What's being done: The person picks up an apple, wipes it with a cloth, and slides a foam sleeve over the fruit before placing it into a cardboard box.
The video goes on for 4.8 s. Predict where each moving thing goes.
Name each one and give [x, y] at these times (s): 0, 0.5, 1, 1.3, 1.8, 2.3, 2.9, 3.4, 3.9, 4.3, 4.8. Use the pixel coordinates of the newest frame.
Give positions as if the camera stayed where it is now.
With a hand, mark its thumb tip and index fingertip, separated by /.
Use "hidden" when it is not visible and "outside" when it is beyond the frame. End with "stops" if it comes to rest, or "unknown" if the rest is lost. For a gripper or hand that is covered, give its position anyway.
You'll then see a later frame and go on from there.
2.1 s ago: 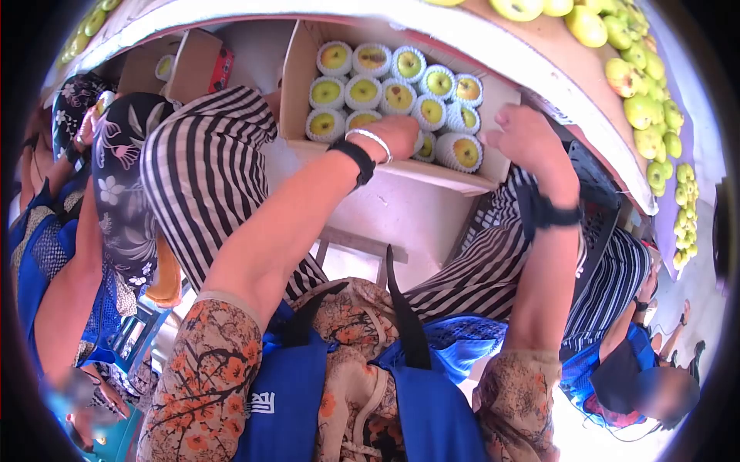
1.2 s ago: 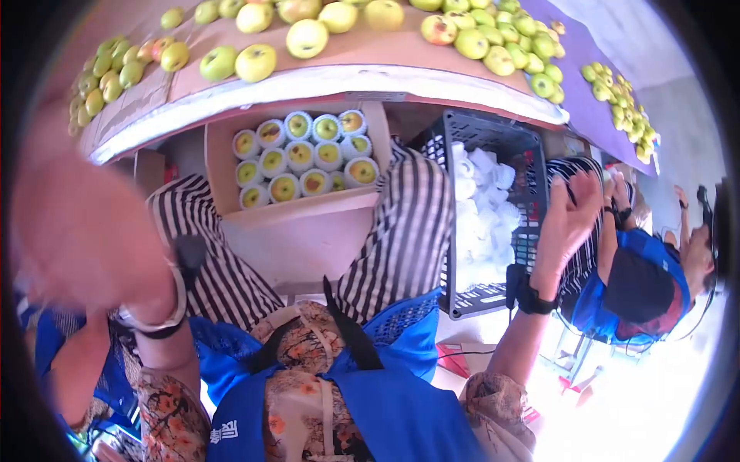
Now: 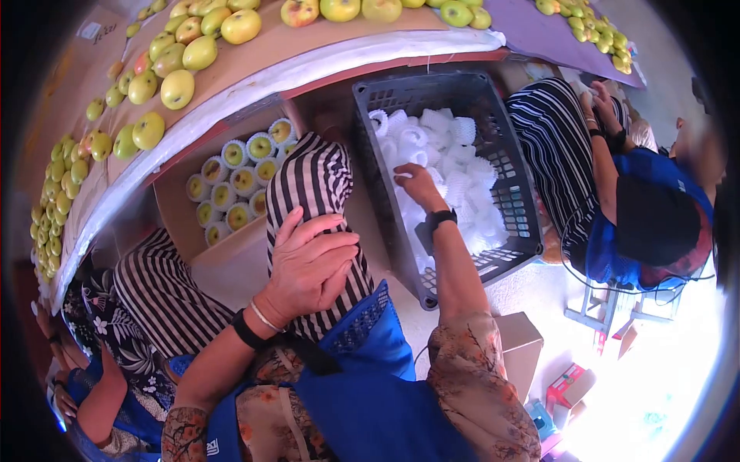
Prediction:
white foam net sleeve: hidden hidden [429, 187] [460, 181] [435, 196] [261, 254] [199, 265] [191, 260] [197, 290] [206, 286] [210, 284]
left hand: [342, 262]/[352, 253] [341, 262]/[351, 253] [345, 260]/[354, 252] [348, 262]/[356, 255] [336, 269]/[347, 251] [229, 287]/[221, 250] [176, 280]/[179, 255] [174, 262]/[168, 246] [187, 274]/[178, 240] [196, 281]/[187, 234] [203, 267]/[199, 247]
right hand: [399, 177]/[397, 171] [444, 175]/[446, 170] [442, 184]/[440, 175] [474, 187]/[473, 171] [448, 189]/[438, 166] [264, 227]/[251, 197] [199, 252]/[180, 224] [218, 254]/[202, 240] [200, 278]/[190, 264] [210, 263]/[197, 249] [211, 262]/[192, 255]

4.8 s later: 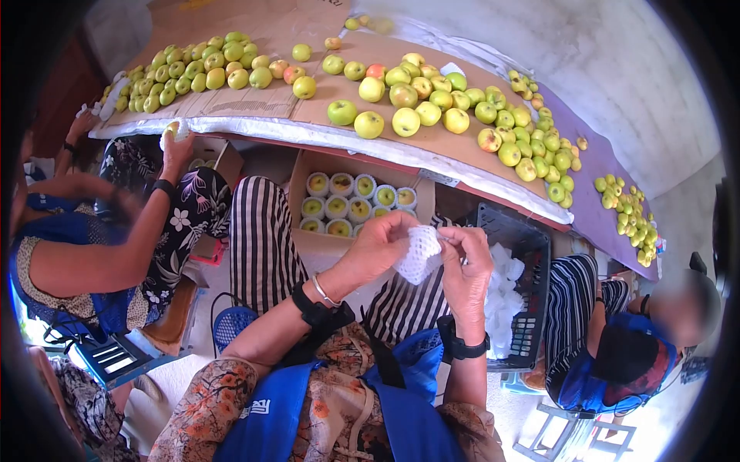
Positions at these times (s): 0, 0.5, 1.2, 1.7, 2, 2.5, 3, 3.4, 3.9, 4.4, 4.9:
white foam net sleeve: [419, 254] [435, 239] [418, 235] [403, 243] [414, 250] [413, 254] [406, 252] [412, 255] [398, 274] [435, 290] [408, 282]
left hand: [413, 243]/[422, 231] [409, 223]/[403, 222] [403, 218]/[397, 207] [394, 220]/[394, 209] [416, 225]/[415, 217] [422, 241]/[430, 233] [432, 241]/[432, 230] [453, 275]/[438, 263] [444, 228]/[452, 247] [489, 305]/[489, 297] [437, 226]/[463, 225]
right hand: [442, 244]/[448, 233] [475, 236]/[484, 227] [439, 257]/[445, 250] [446, 255]/[447, 253] [412, 266]/[436, 224] [395, 285]/[389, 276] [384, 284]/[383, 276] [370, 284]/[375, 259] [373, 288]/[374, 274] [396, 284]/[407, 265] [382, 286]/[387, 284]

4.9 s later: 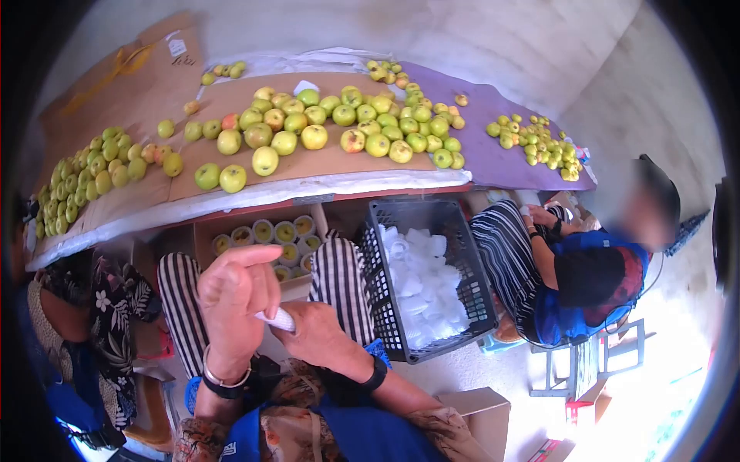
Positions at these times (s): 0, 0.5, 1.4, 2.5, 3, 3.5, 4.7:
white foam net sleeve: [275, 318] [255, 319] [253, 319] [251, 335] hidden hidden hidden
left hand: [234, 271]/[279, 253] [221, 251]/[260, 244] [209, 245]/[254, 238] [205, 247]/[250, 236] [227, 285]/[247, 281] [242, 290]/[261, 300] [237, 288]/[256, 303]
right hand: [274, 326]/[279, 321] [248, 334]/[247, 323] [257, 333]/[265, 333] [252, 353]/[262, 352] [245, 351]/[248, 341] [246, 362]/[254, 349] [250, 364]/[257, 351]

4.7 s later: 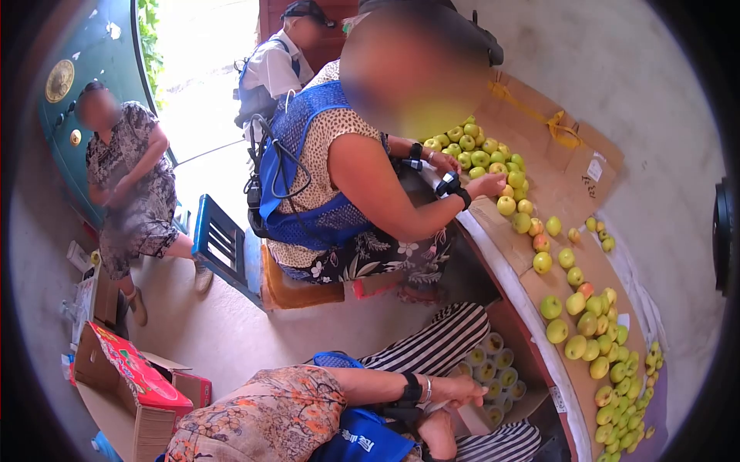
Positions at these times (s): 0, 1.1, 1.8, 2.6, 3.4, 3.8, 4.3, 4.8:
white foam net sleeve: hidden [498, 390] [523, 370] [547, 347] [547, 306] [554, 316] [557, 326] [550, 294]
yellow-green apple with a brownish blush: [587, 325] [587, 325] [587, 325] [587, 325] [588, 320] [602, 324] [572, 338] [563, 342]
left hand: [488, 388]/[477, 405] [544, 349]/[541, 373] [545, 371]/[536, 374] [564, 325]/[564, 317] [553, 302]/[552, 308] [560, 311]/[560, 316] [563, 323]/[566, 326] [556, 289]/[558, 291]
right hand: [416, 412]/[425, 411] [480, 398]/[474, 406] [480, 368]/[486, 365] [537, 360]/[533, 360] [579, 324]/[595, 321] [609, 329]/[602, 320] [563, 346]/[581, 334] [551, 349]/[576, 341]

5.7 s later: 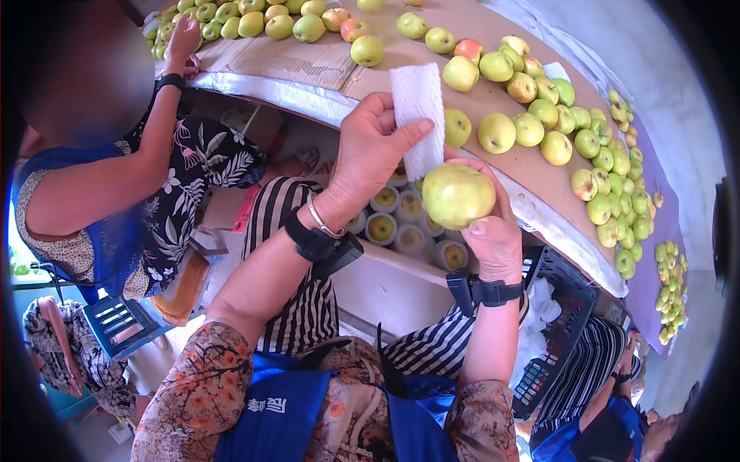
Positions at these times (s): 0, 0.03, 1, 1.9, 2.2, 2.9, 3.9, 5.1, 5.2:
white foam net sleeve: [419, 119] [421, 122] [453, 141] [428, 146] [437, 144] [443, 133] [473, 133] [477, 147] [477, 147]
yellow-green apple with a brownish blush: [458, 195] [457, 194] [507, 180] [507, 178] [477, 200] [464, 191] [483, 175] [468, 171] [469, 174]
left hand: [426, 123]/[415, 101] [427, 125]/[415, 103] [438, 167]/[451, 143] [435, 146]/[427, 132] [452, 153]/[446, 142] [444, 174]/[453, 157] [452, 190]/[447, 157] [470, 209]/[460, 140] [466, 210]/[456, 140]
right hand: [475, 226]/[455, 159] [476, 223]/[456, 157] [543, 201]/[505, 153] [529, 201]/[510, 150] [492, 234]/[489, 155] [456, 209]/[475, 160] [473, 184]/[502, 155] [484, 194]/[501, 160] [473, 207]/[483, 159]

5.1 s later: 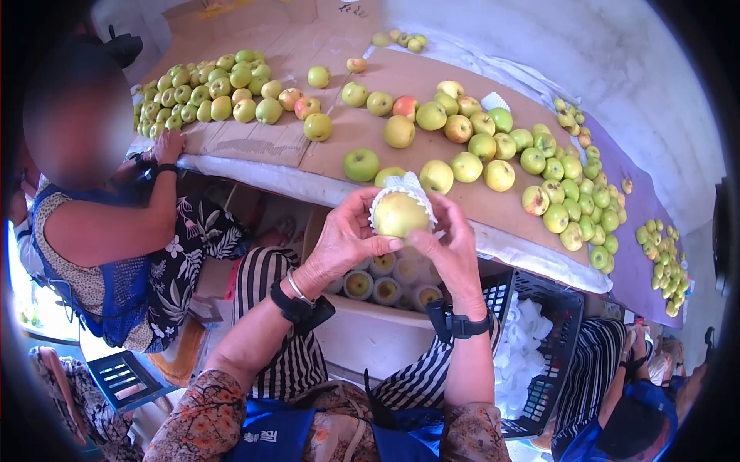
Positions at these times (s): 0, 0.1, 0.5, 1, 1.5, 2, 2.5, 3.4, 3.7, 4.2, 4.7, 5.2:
white foam net sleeve: [402, 194] [403, 193] [393, 201] [395, 202] [377, 205] [376, 202] [374, 201] [362, 210] [358, 207] [350, 206] [380, 239] [388, 256]
yellow-green apple with a brownish blush: [401, 215] [403, 218] [396, 227] [398, 222] [383, 222] [380, 221] [375, 220] [361, 227] [358, 225] [349, 222] [375, 249] [382, 267]
left hand: [403, 245]/[390, 191] [400, 246]/[388, 192] [374, 213]/[375, 196] [363, 204]/[364, 205] [347, 189]/[390, 192] [356, 195]/[386, 193] [366, 203]/[380, 187] [334, 191]/[372, 184] [336, 196]/[370, 188] [333, 192]/[366, 188] [363, 207]/[396, 216] [375, 221]/[414, 248]
right hand: [412, 230]/[430, 199] [403, 242]/[415, 202] [397, 245]/[407, 208] [394, 234]/[409, 212] [379, 240]/[403, 211] [380, 240]/[415, 215] [375, 250]/[405, 226] [366, 255]/[393, 209] [360, 251]/[389, 200] [364, 256]/[400, 203] [426, 310]/[460, 273] [463, 357]/[469, 332]

